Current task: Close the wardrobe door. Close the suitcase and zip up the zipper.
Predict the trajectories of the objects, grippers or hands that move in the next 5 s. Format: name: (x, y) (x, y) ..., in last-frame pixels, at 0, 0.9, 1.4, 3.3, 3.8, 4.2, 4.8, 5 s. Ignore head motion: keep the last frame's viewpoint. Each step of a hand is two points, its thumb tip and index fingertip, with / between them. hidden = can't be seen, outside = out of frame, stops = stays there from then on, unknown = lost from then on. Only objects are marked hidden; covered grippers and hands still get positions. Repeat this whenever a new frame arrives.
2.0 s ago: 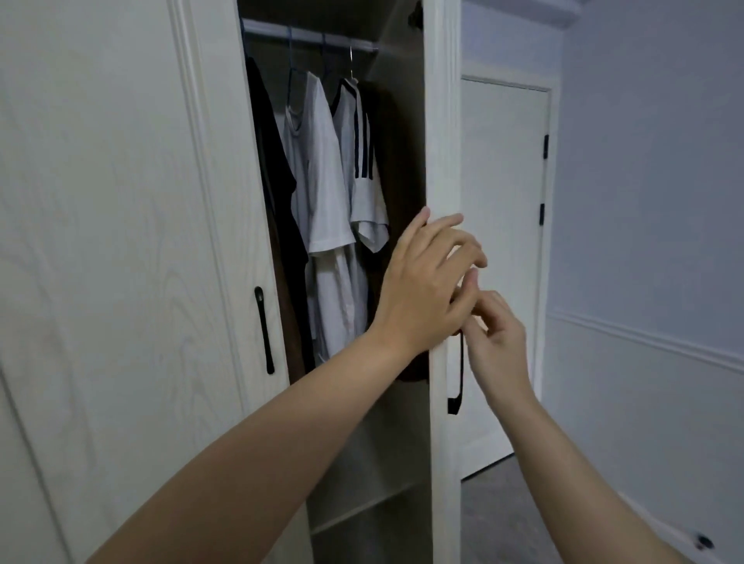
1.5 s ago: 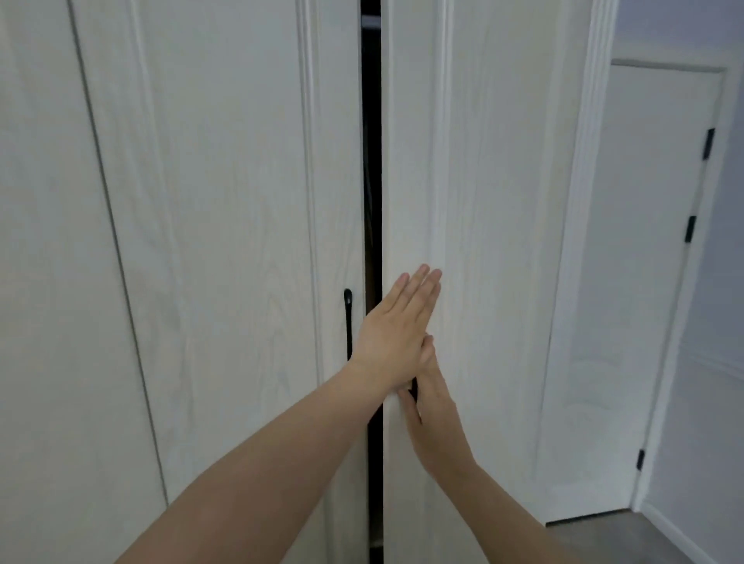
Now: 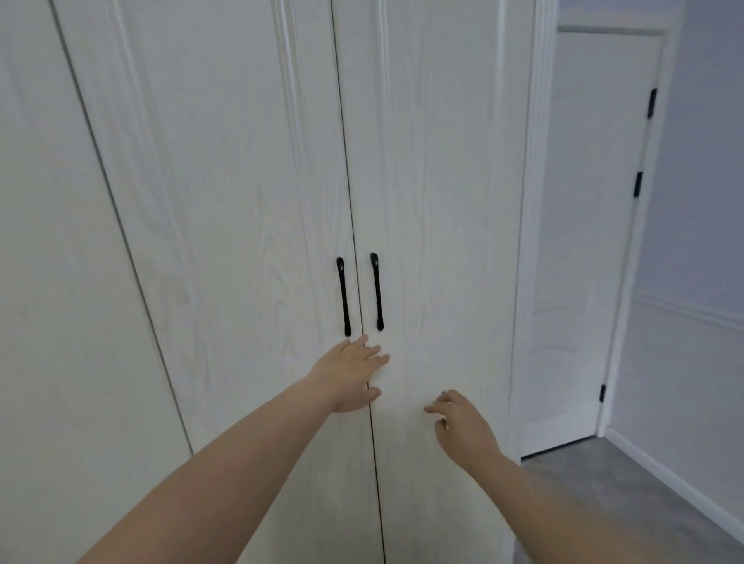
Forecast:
left hand: (380, 386)/(387, 348) (645, 527)/(654, 498) outside outside outside outside outside outside
right hand: (444, 421)/(425, 408) outside outside outside outside outside outside outside

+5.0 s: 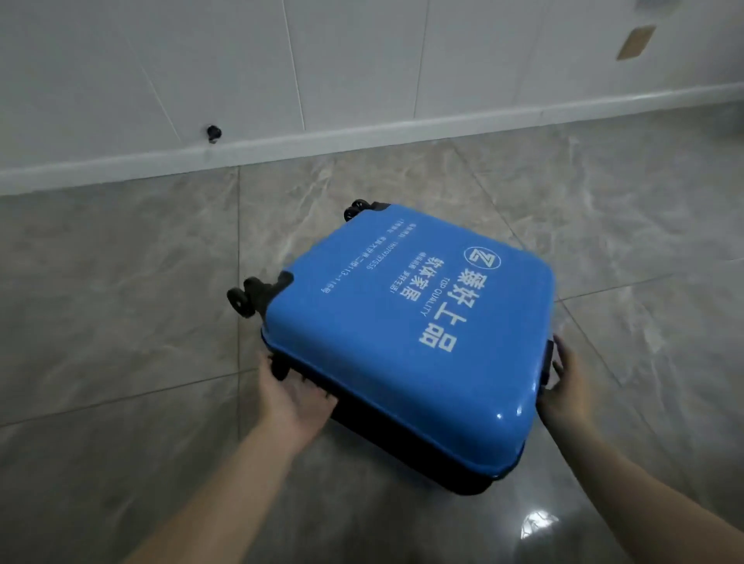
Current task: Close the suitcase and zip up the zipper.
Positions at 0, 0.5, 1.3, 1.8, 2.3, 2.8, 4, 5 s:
blue hard-shell suitcase: (409, 335) (404, 343) (480, 347) (497, 369) (517, 357) (513, 357) (473, 329) (458, 329)
left hand: (268, 339)/(313, 344) (253, 352)/(260, 357) (372, 481)/(387, 479) (304, 329)/(306, 314) (374, 417)/(383, 389) (366, 414)/(367, 411) (454, 462)/(444, 452) (580, 474)/(567, 462)
right hand: (528, 369)/(552, 333) (513, 385)/(502, 406) (363, 363)/(411, 280) (440, 448)/(428, 352) (483, 471)/(458, 378) (475, 461)/(456, 382) (456, 453)/(440, 460) (512, 501)/(514, 500)

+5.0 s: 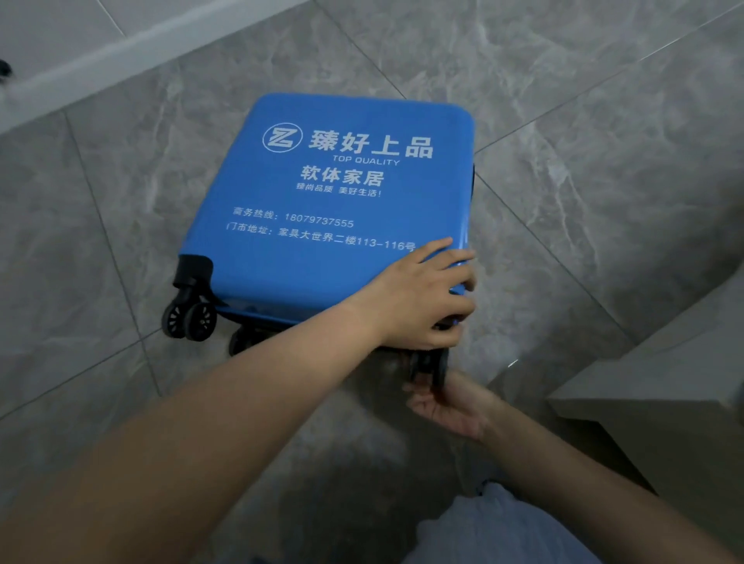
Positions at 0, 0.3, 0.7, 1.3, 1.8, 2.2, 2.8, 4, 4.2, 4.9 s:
blue hard-shell suitcase: (339, 219) (318, 229) (300, 226) (284, 230) (271, 245) (230, 264) (217, 305) (221, 253) (222, 251) (284, 219)
left hand: (457, 320)/(450, 314) (390, 369)/(387, 343) (381, 349)/(365, 329) (345, 325)/(355, 237) (258, 373)/(290, 299) (355, 272)/(322, 228) (370, 294)/(326, 214) (370, 304)/(339, 237) (369, 304)/(338, 237) (328, 312)/(311, 237)
right hand: (411, 367)/(414, 365) (415, 354)/(412, 361) (375, 352)/(371, 359) (361, 350)/(361, 351) (431, 273)/(436, 271) (369, 401)/(367, 409) (365, 420)/(368, 424) (348, 376)/(346, 390) (351, 378)/(347, 388) (430, 284)/(432, 284)

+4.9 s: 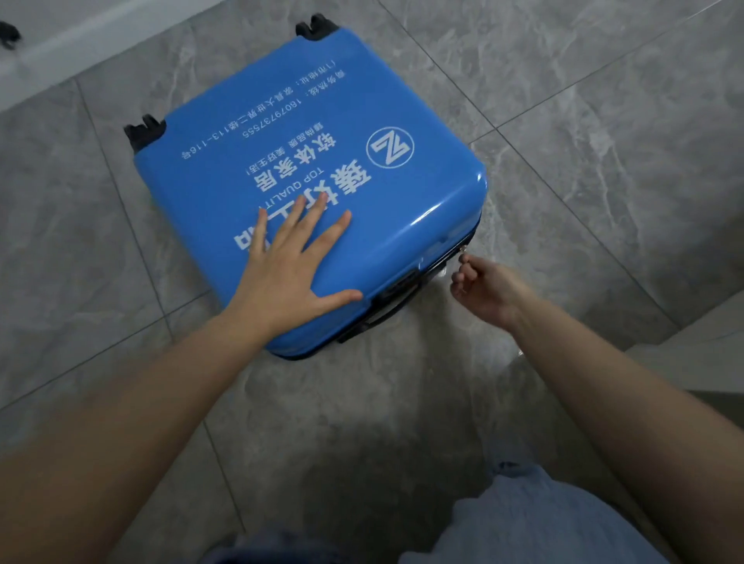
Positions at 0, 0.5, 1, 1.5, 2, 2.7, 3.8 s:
blue hard-shell suitcase: (312, 192) (322, 191) (316, 221) (319, 223) (316, 217) (315, 215) (285, 308)
left hand: (359, 292)/(341, 212) (369, 288)/(354, 213) (339, 348)/(336, 265) (338, 350)/(335, 268) (344, 344)/(343, 262) (346, 340)/(341, 258) (187, 459)/(222, 248)
right hand: (463, 263)/(466, 263) (421, 309)/(412, 317) (457, 213)/(448, 217) (486, 236)/(482, 241) (430, 344)/(420, 344) (394, 349)/(383, 336) (440, 537)/(457, 523)

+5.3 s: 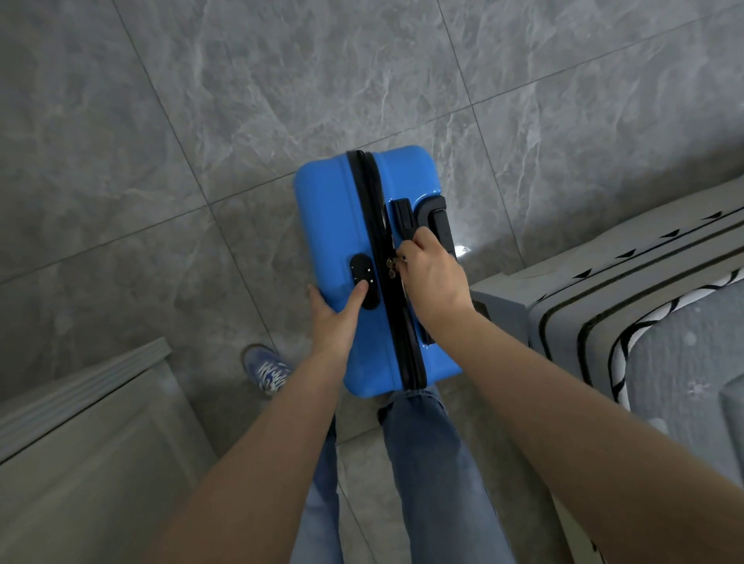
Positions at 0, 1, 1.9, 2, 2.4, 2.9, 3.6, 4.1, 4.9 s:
blue hard-shell suitcase: (381, 270) (383, 269) (351, 236) (345, 230) (333, 234) (341, 257) (341, 258) (340, 260) (341, 265)
left hand: (370, 278)/(328, 274) (378, 294)/(311, 279) (319, 235)/(267, 213) (309, 229)/(253, 233) (301, 236)/(245, 239) (322, 245)/(266, 219) (324, 248)/(268, 220) (323, 247)/(267, 221) (325, 256)/(270, 230)
right hand: (413, 279)/(407, 268) (393, 256)/(389, 253) (354, 223)/(351, 225) (346, 210)/(351, 210) (354, 205)/(363, 208) (364, 254)/(363, 249) (366, 250)/(371, 243) (347, 271)/(352, 264) (362, 267)/(361, 261)

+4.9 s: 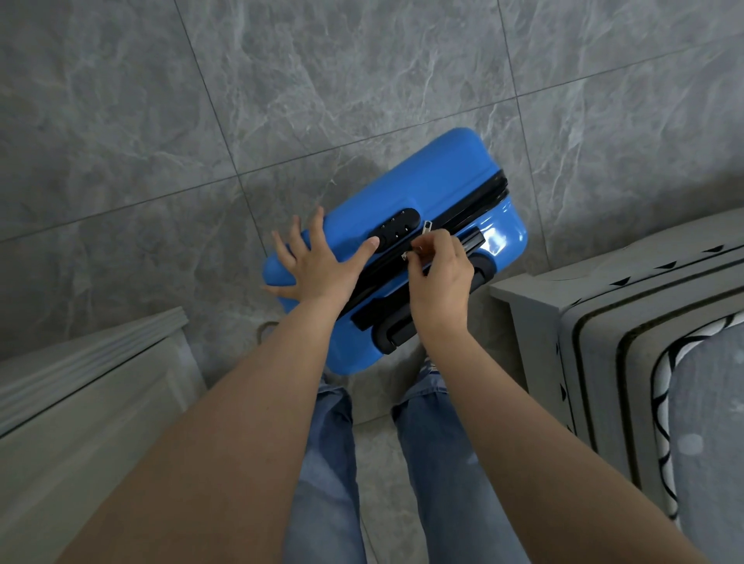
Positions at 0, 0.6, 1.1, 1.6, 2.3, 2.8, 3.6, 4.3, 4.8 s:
blue hard-shell suitcase: (394, 249) (394, 250) (393, 249) (393, 249) (395, 250) (395, 248) (395, 250) (396, 252) (378, 275)
left hand: (379, 238)/(321, 206) (377, 238)/(322, 208) (377, 238)/(320, 207) (376, 237)/(320, 206) (377, 236)/(321, 205) (375, 237)/(319, 204) (379, 236)/(322, 206) (380, 270)/(330, 220) (396, 359)/(358, 286)
right hand: (417, 253)/(417, 246) (410, 243)/(408, 243) (409, 239)/(408, 242) (405, 241)/(415, 245) (421, 247)/(422, 240) (419, 235)/(419, 233) (417, 237)/(416, 239) (452, 243)/(456, 188) (421, 264)/(437, 211)

